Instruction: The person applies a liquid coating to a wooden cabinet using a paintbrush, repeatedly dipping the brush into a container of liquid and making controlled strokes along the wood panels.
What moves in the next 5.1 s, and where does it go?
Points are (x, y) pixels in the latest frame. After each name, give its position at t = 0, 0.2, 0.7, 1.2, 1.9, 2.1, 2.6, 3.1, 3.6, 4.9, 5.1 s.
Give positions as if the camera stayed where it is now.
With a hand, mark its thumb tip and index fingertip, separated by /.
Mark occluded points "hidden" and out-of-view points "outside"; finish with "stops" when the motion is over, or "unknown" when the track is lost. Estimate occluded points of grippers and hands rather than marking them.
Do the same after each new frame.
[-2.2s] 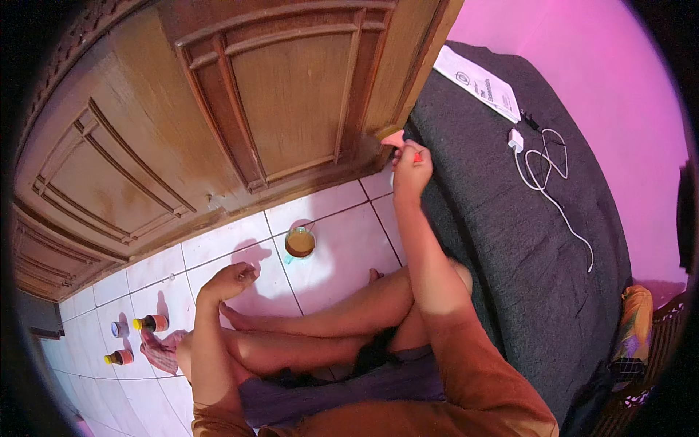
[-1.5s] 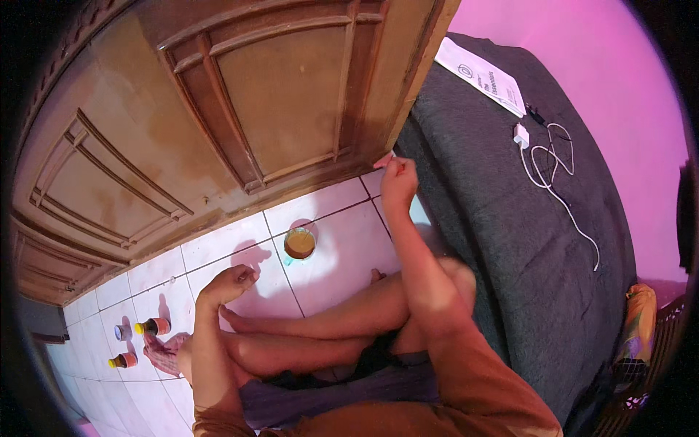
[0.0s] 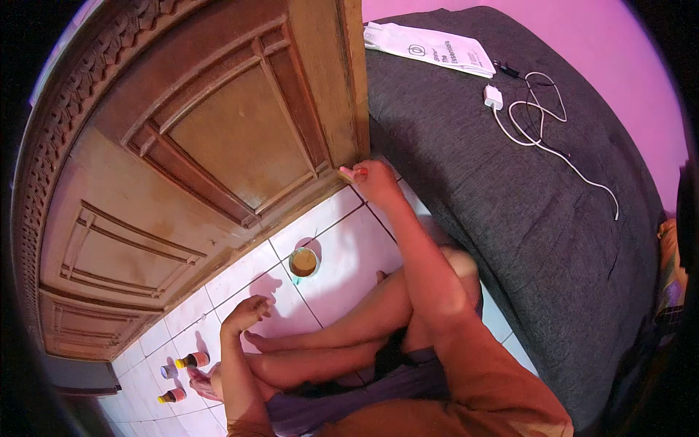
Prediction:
paintbrush with pink handle: (347, 173) (344, 152) (349, 158) (334, 89) (357, 138) (363, 159) (342, 8) (352, 46) (357, 100) (349, 140) (364, 162)
left hand: (270, 301)/(271, 303) (271, 303)/(271, 305) (271, 305)/(270, 306) (275, 297)/(275, 300) (274, 296)/(274, 300) (275, 294)/(276, 299) (274, 303)/(275, 299) (279, 324)/(271, 317) (274, 326)/(268, 326) stops
right hand: (349, 167)/(357, 176) (350, 156)/(351, 155) (362, 159)/(362, 153) (352, 96)/(338, 90) (374, 162)/(357, 141) (380, 173)/(360, 161) (375, 26)/(357, 10) (381, 78)/(370, 52) (378, 131)/(368, 107) (362, 162)/(347, 151) (375, 172)/(361, 161)

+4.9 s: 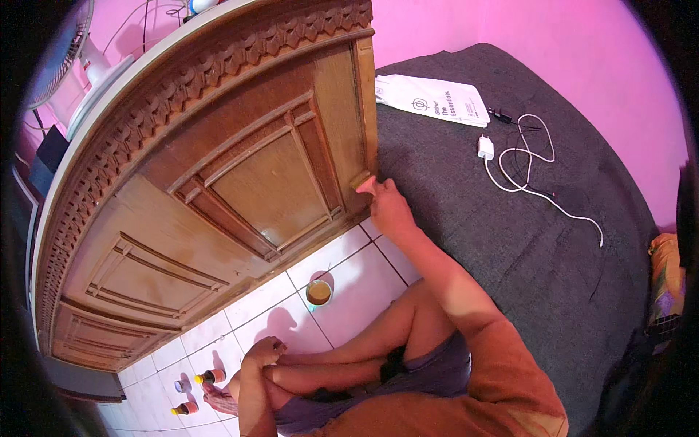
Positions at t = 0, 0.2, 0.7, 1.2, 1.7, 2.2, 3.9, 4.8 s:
paintbrush with pink handle: (367, 186) (379, 204) (371, 153) (375, 198) (368, 196) (353, 68) (357, 79) (373, 177)
right hand: (378, 206)/(365, 195) (388, 214)/(377, 203) (390, 163)/(372, 156) (386, 203)/(374, 203) (376, 203)/(365, 200) (379, 81)/(365, 79) (378, 114)/(374, 90) (386, 202)/(382, 181)

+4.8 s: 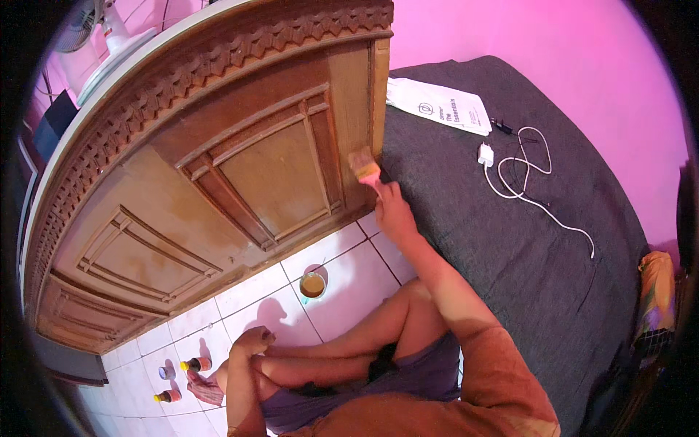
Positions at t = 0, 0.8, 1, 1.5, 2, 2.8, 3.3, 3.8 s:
paintbrush with pink handle: (369, 176) (362, 112) (369, 86) (374, 222) (363, 214) (365, 215) (364, 218) (362, 221)
right hand: (380, 201)/(378, 180) (381, 127)/(369, 120) (389, 118)/(384, 98) (381, 231)/(381, 221) (369, 221)/(367, 215) (368, 225)/(365, 222) (368, 220)/(366, 218) (361, 227)/(357, 224)

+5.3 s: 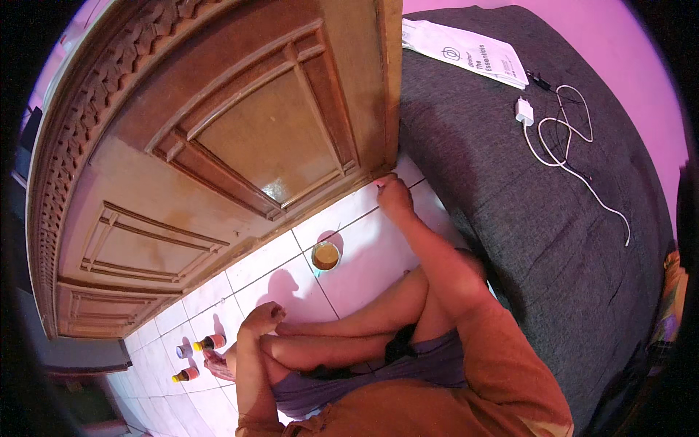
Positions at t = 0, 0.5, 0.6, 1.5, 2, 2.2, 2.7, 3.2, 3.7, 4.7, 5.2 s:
paintbrush with pink handle: (381, 184) (340, 206) (354, 197) (300, 226) (325, 210) (279, 241) (333, 207) (387, 184) (395, 145) (391, 60) (380, 145)
right hand: (380, 188)/(384, 182) (348, 213)/(338, 212) (364, 201)/(358, 199) (302, 232)/(299, 229) (325, 218)/(325, 213) (283, 247)/(285, 238) (337, 209)/(334, 207) (391, 185)/(390, 183) (397, 152)/(393, 151) (415, 68)/(412, 72) (393, 139)/(386, 146)

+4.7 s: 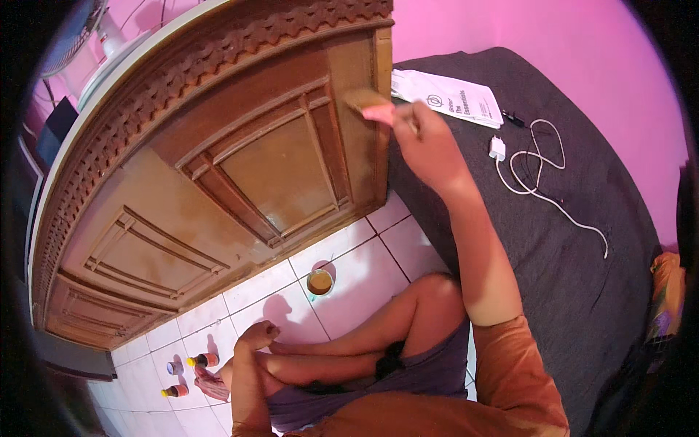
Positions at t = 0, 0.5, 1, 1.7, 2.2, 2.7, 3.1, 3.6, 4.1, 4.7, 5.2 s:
paintbrush with pink handle: (378, 113) (369, 184) (386, 51) (378, 148) (373, 127) (383, 192) (374, 176) (339, 217) (371, 157) (376, 134) (367, 139)
right hand: (396, 119)/(394, 122) (380, 179)/(374, 185) (404, 60)/(404, 62) (388, 148)/(393, 147) (389, 146)/(392, 135) (394, 203)/(397, 192) (388, 199)/(390, 183) (360, 228)/(358, 214) (393, 176)/(393, 164) (389, 156)/(388, 143) (386, 160)/(384, 147)

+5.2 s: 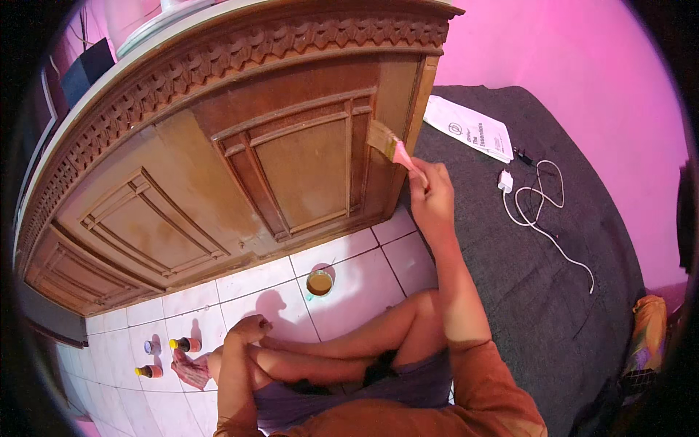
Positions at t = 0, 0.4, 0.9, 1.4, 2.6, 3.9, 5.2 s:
paintbrush with pink handle: (399, 154) (391, 172) (394, 186) (394, 191) (382, 205) (384, 216) (375, 224)
left hand: (273, 327)/(265, 327) (272, 326)/(265, 327) (270, 329)/(259, 331) (268, 333)/(254, 340) (265, 341)/(258, 336) (269, 336)/(256, 339) (262, 337)/(249, 340)
right hand: (413, 176)/(412, 164) (411, 191)/(410, 179) (406, 204)/(407, 192) (404, 211)/(404, 199) (398, 224)/(396, 211) (395, 232)/(393, 221) (388, 238)/(387, 231)

